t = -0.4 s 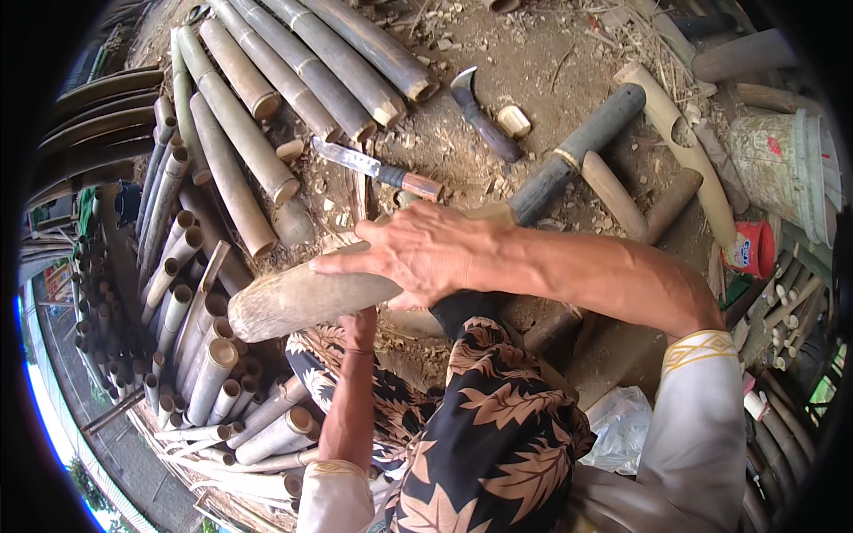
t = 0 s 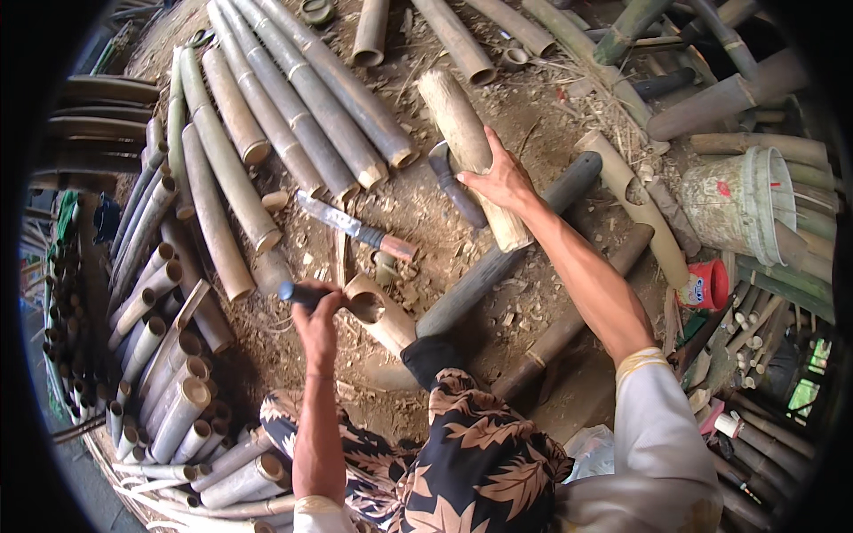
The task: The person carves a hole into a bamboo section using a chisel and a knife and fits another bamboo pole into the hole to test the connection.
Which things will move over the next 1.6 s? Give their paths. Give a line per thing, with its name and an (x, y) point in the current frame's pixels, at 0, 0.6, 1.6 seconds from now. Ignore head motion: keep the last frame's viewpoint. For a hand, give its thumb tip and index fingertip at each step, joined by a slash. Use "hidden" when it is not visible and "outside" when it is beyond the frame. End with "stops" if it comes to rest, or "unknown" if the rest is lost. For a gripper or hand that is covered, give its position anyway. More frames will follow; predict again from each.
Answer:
short pale bamboo log with frayed end: (473, 157) (527, 155) (526, 128)
chisel with dark blue handle: (312, 297) (312, 335) (317, 341)
left hand: (336, 298)/(328, 287) (313, 339)/(311, 322) (392, 349)/(398, 343)
right hand: (457, 180)/(488, 129) (515, 163)/(554, 147) (507, 447)/(539, 426)

